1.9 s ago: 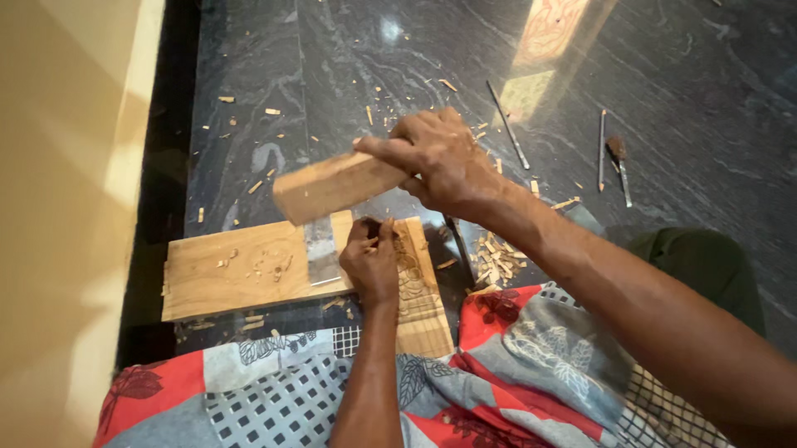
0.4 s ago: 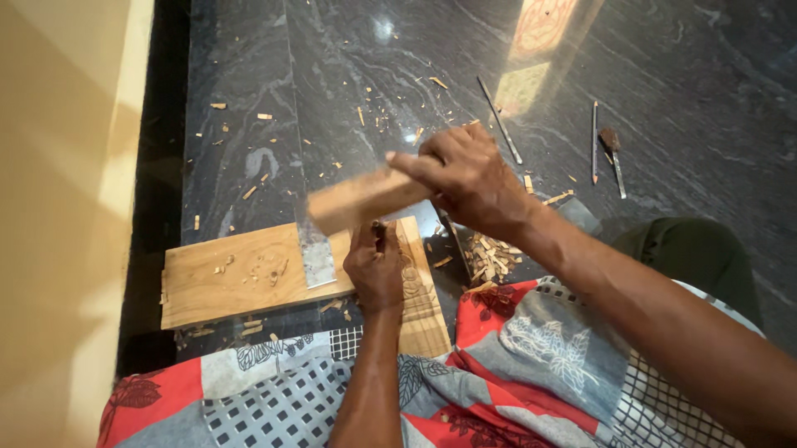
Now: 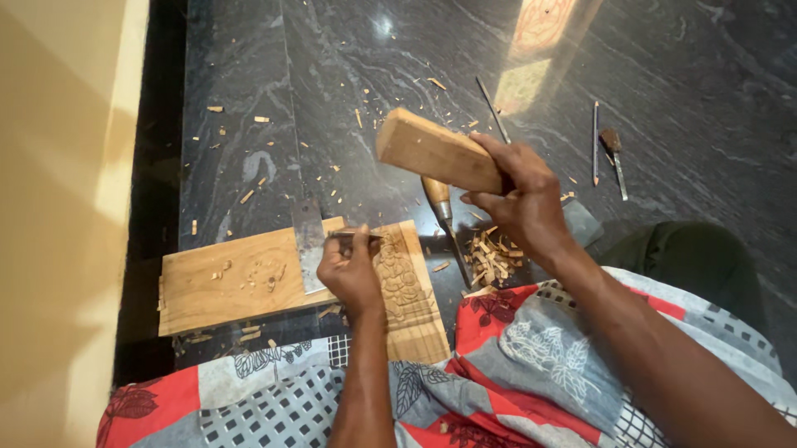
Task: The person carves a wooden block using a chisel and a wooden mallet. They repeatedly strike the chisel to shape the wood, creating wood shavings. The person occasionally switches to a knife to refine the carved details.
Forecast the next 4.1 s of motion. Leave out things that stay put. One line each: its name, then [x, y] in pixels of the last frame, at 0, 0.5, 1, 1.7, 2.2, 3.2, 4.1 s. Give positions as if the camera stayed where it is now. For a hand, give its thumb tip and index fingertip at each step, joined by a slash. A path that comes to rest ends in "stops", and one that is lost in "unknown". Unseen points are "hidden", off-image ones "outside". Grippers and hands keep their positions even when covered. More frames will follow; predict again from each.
wooden block mallet: [451, 157] [444, 143] [380, 195] [367, 179] [374, 200] [488, 113] [483, 118]
small thin metal chisel: [356, 236] [368, 232] [374, 235] [373, 238] [371, 239] [357, 232] [372, 227]
left hand: [363, 229]/[361, 233] [383, 228]/[381, 231] [388, 228]/[383, 233] [387, 232]/[382, 232] [386, 230]/[380, 232] [368, 229]/[363, 229] [385, 227]/[383, 225]
right hand: [466, 199]/[476, 135] [458, 186]/[474, 113] [402, 173]/[377, 160] [402, 167]/[382, 143] [402, 178]/[375, 164] [489, 173]/[518, 105] [488, 176]/[512, 110]

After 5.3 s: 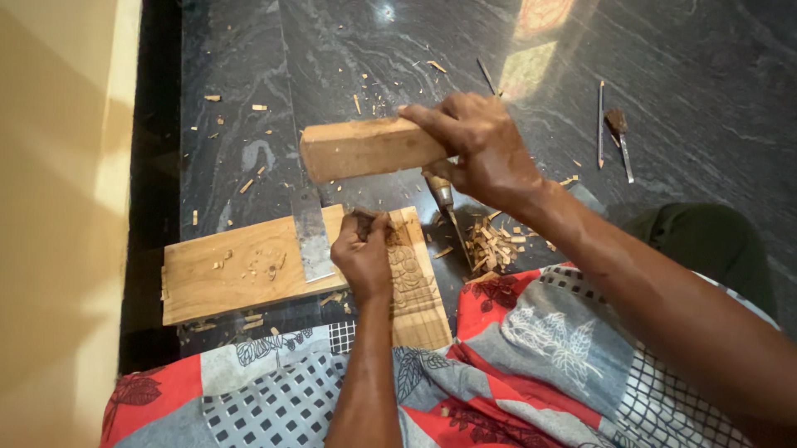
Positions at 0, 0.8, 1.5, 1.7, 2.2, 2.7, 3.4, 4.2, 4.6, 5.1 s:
wooden block mallet: [384, 146] [387, 169] [399, 176] [394, 152] [469, 118] [465, 114] [400, 124] [356, 153] [362, 138] [368, 154]
left hand: [382, 215]/[381, 219] [389, 219]/[388, 219] [391, 218]/[387, 215] [392, 217]/[387, 215] [364, 217]/[355, 211] [373, 215]/[366, 209] stops
right hand: [425, 169]/[404, 110] [406, 155]/[388, 138] [423, 162]/[402, 144] [425, 180]/[419, 123] [477, 173]/[497, 105] [473, 176]/[491, 105] [434, 168]/[430, 95] [393, 160]/[358, 126] [404, 162]/[372, 103] [407, 175]/[373, 122]

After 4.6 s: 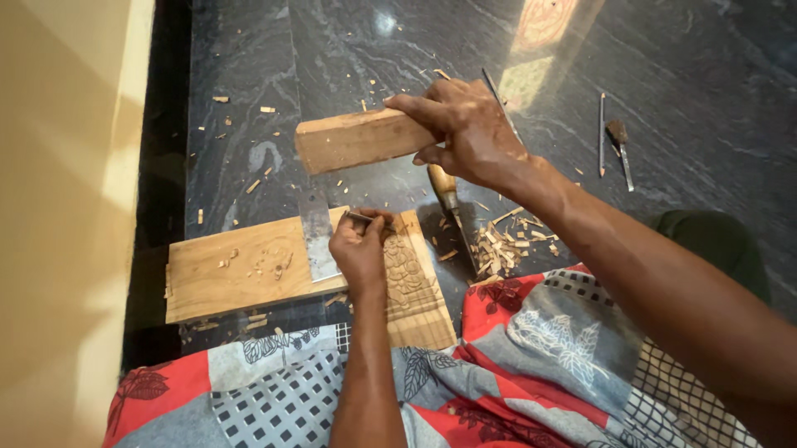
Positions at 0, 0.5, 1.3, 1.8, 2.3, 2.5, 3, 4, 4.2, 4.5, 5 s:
wooden block mallet: [379, 137] [383, 153] [395, 170] [447, 129] [461, 127] [444, 127] [387, 142] [377, 141] [385, 167] [381, 161] [374, 145]
left hand: [380, 215]/[375, 210] [384, 214]/[381, 211] [391, 219]/[391, 215] [358, 216]/[350, 212] [385, 215]/[381, 212] stops
right hand: [418, 163]/[391, 103] [420, 176]/[390, 122] [431, 169]/[400, 144] [469, 175]/[473, 112] [472, 179]/[489, 112] [460, 179]/[470, 109] [419, 168]/[403, 110] [420, 161]/[390, 107] [416, 163]/[381, 139] [420, 160]/[383, 133] [419, 167]/[388, 113]

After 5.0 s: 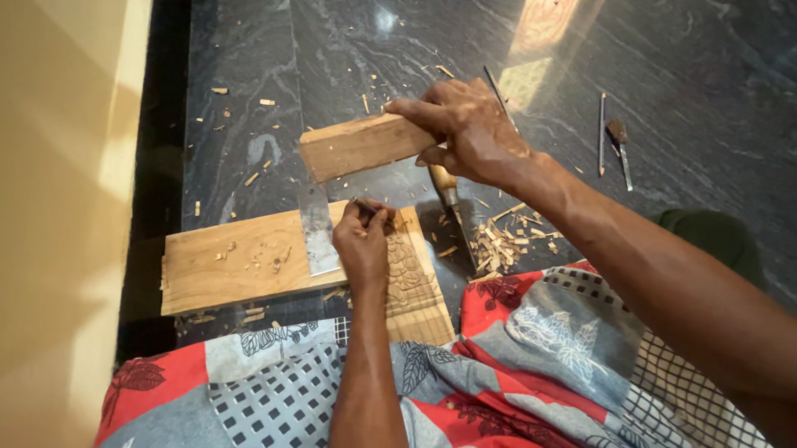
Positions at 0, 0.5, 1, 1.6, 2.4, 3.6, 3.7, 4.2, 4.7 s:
wooden block mallet: [380, 141] [375, 153] [381, 127] [385, 155] [406, 166] [439, 130] [424, 140] [409, 164] [428, 173]
small thin metal chisel: [367, 209] [369, 211] [364, 212] [374, 215] [382, 212] [374, 210] [380, 210] [382, 213] [393, 214]
left hand: [384, 211]/[385, 208] [386, 213]/[385, 209] [382, 212]/[379, 209] [389, 215]/[389, 213] [393, 214]/[391, 209] [390, 212]/[390, 211] [392, 212]/[391, 212] [394, 215]/[395, 213] [404, 221]/[405, 216]
right hand: [423, 164]/[394, 110] [408, 152]/[376, 127] [419, 160]/[399, 93] [416, 167]/[392, 128] [430, 176]/[417, 136] [458, 180]/[472, 111] [448, 179]/[455, 118] [438, 174]/[429, 135] [452, 195]/[445, 144]

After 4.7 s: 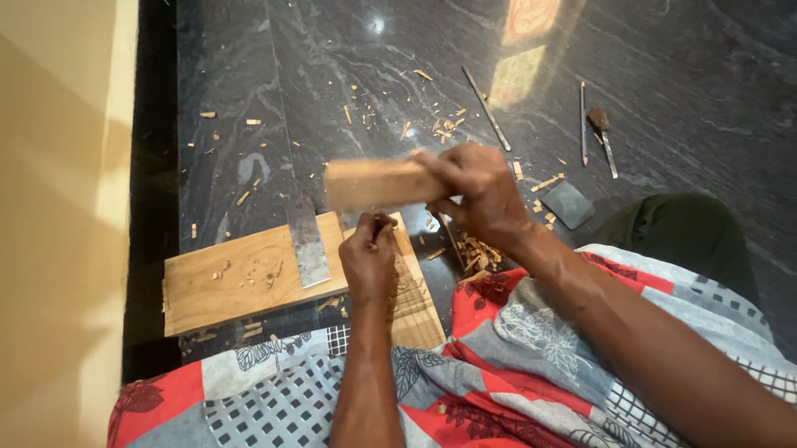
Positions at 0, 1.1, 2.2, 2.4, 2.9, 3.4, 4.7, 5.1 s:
wooden block mallet: [401, 183] [396, 185] [466, 132] [463, 136] [462, 132] [458, 134] [472, 120] [455, 132]
small thin metal chisel: [377, 224] [369, 223] [359, 217] [366, 218] [344, 221] [363, 218] [346, 219] [360, 215]
left hand: [389, 230]/[390, 225] [379, 225]/[379, 219] [374, 218]/[372, 219] [380, 219]/[378, 220] [351, 216]/[350, 212] [382, 217]/[382, 218] [357, 219]/[357, 214] [370, 219]/[374, 215]
right hand: [429, 202]/[413, 153] [423, 193]/[407, 156] [479, 188]/[496, 117] [476, 189]/[493, 119] [476, 187]/[493, 119] [474, 190]/[488, 122] [475, 180]/[499, 114] [465, 187]/[483, 123]

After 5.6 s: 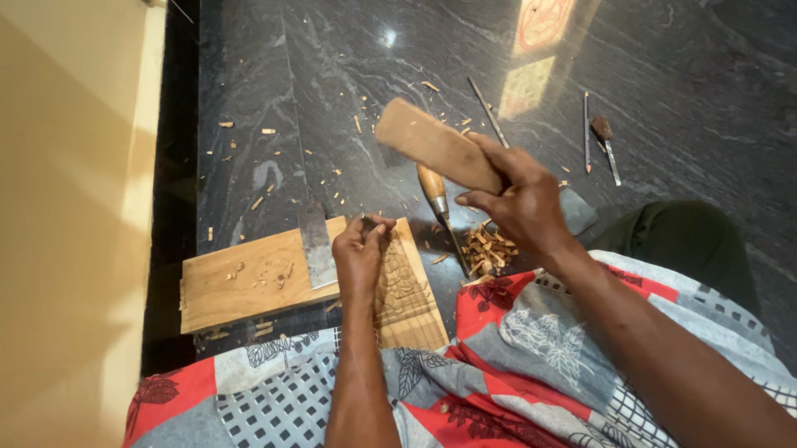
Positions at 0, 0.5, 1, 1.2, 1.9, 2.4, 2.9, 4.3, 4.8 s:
wooden block mallet: [445, 149] [399, 172] [404, 206] [406, 207] [563, 154] [547, 162] [539, 156] [504, 196] [503, 189]
small thin metal chisel: [371, 223] [378, 223] [382, 236] [382, 237] hidden hidden hidden hidden hidden
left hand: [382, 224]/[388, 220] [387, 228]/[388, 226] [395, 230]/[392, 220] [393, 232]/[389, 221] [463, 236]/[472, 209] [439, 219]/[435, 196] [440, 216]/[441, 213] [439, 225]/[446, 220] [433, 228]/[439, 221]
right hand: [458, 203]/[473, 137] [425, 215]/[421, 147] [435, 207]/[413, 183] [437, 214]/[419, 189] [554, 176]/[559, 158] [542, 188]/[548, 168] [527, 203]/[548, 165] [489, 240]/[508, 183] [484, 240]/[509, 172]

